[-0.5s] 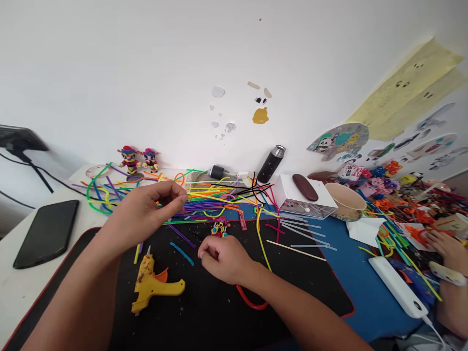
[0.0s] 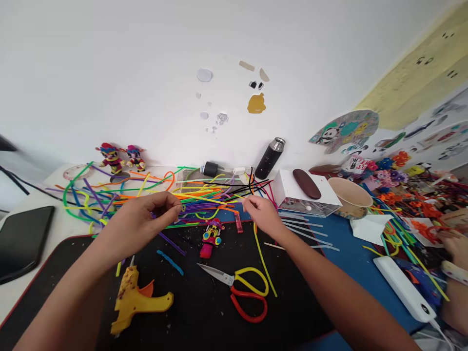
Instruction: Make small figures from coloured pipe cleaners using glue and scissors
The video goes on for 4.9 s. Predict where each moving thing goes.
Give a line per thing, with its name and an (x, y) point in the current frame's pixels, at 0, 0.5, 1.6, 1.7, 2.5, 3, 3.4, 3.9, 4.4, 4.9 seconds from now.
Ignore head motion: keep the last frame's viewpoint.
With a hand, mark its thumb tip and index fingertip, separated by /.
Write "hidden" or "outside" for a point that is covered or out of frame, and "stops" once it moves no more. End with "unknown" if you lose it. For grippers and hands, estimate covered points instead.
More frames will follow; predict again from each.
small green pipe cleaner coil: (183, 208) (190, 209) (195, 212) (195, 212) (199, 209) (200, 208) (209, 218) (211, 220) stops
small neon yellow pipe cleaner piece: hidden hidden hidden hidden hidden (219, 209) (211, 218) stops
left hand: (183, 207)/(175, 216) (190, 208)/(183, 218) (195, 212)/(189, 220) (195, 212)/(189, 220) unknown
right hand: (243, 200)/(245, 213) (246, 194)/(244, 196) (243, 193)/(242, 194) (243, 193)/(242, 194) (240, 193)/(240, 194) (219, 209)/(224, 212) (210, 221)/(214, 223) stops

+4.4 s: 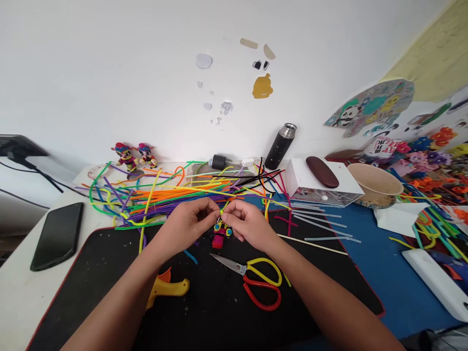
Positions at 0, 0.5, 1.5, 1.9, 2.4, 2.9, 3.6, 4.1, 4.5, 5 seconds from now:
small green pipe cleaner coil: (220, 213) (220, 214) (221, 215) (223, 217) (220, 221) (219, 223) (218, 226) stops
small neon yellow pipe cleaner piece: (222, 212) (221, 213) (222, 215) (223, 217) (220, 221) (219, 223) (218, 226) stops
left hand: (220, 213)/(217, 220) (219, 214)/(217, 221) (221, 216)/(218, 224) (224, 218)/(219, 225) (221, 219)/(218, 225) (220, 221)/(217, 225) (221, 224)/(215, 228) (221, 227)/(215, 230) (221, 229)/(214, 231) (223, 223)/(218, 228)
right hand: (220, 215)/(225, 218) (220, 216)/(225, 217) (221, 216)/(224, 217) (221, 217)/(227, 220) (218, 222)/(225, 224) (219, 222)/(223, 224) (219, 224)/(223, 226) stops

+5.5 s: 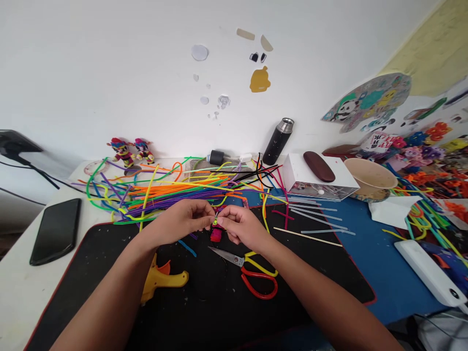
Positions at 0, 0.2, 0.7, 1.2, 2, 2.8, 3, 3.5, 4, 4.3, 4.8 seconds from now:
left hand: (218, 219)/(213, 223) (217, 212)/(213, 216) (219, 212)/(214, 216) (219, 212)/(215, 217) (220, 212)/(213, 217) (221, 216)/(215, 219) (222, 215)/(214, 219) (222, 213)/(215, 219) (222, 217)/(215, 221) (222, 217)/(213, 221) (223, 207)/(219, 214)

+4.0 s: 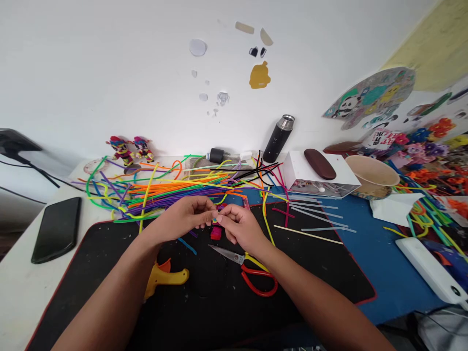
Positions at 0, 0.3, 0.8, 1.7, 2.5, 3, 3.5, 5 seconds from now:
small green pipe cleaner coil: (218, 213) (217, 213) (217, 213) (236, 209) (217, 235) (216, 238) (215, 238) (210, 242)
small neon yellow pipe cleaner piece: (218, 212) (218, 212) (218, 212) (236, 209) (218, 235) (216, 238) (215, 238) (210, 242)
left hand: (222, 215)/(215, 219) (222, 215)/(213, 219) (222, 204)/(219, 212) (228, 200)/(241, 202) (195, 225)/(215, 225) (197, 231)/(215, 229) (196, 232)/(215, 229) (193, 238)/(211, 232)
right hand: (216, 216)/(220, 220) (215, 217)/(219, 221) (218, 215)/(221, 219) (236, 210)/(240, 217) (225, 228)/(228, 235) (221, 226)/(225, 229) (215, 233)/(218, 231) (210, 237)/(214, 235)

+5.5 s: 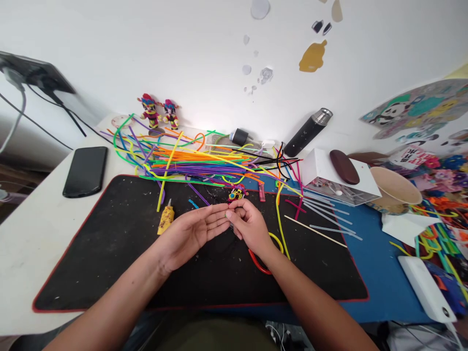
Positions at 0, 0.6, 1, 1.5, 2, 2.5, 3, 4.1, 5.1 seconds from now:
small green pipe cleaner coil: (227, 214) (226, 214) (222, 214) (220, 218) (222, 222) (225, 219) (226, 219) (224, 218) (222, 222)
small neon yellow pipe cleaner piece: (227, 214) (226, 214) (222, 214) (220, 218) (222, 222) (225, 219) (226, 219) (224, 218) (222, 222)
left hand: (214, 207)/(230, 206) (210, 206)/(226, 205) (206, 207)/(223, 205) (204, 211)/(222, 208) (210, 216)/(223, 210) (224, 223)/(223, 225) (226, 217)/(222, 221) (225, 219)/(221, 221) (225, 221)/(220, 225)
right hand: (227, 211)/(231, 210) (230, 206)/(230, 208) (228, 209)/(228, 212) (224, 218)/(226, 218) (223, 221)/(227, 222) (227, 218)/(230, 221) (227, 218)/(230, 221) (226, 217)/(229, 224) (222, 222)/(225, 228)

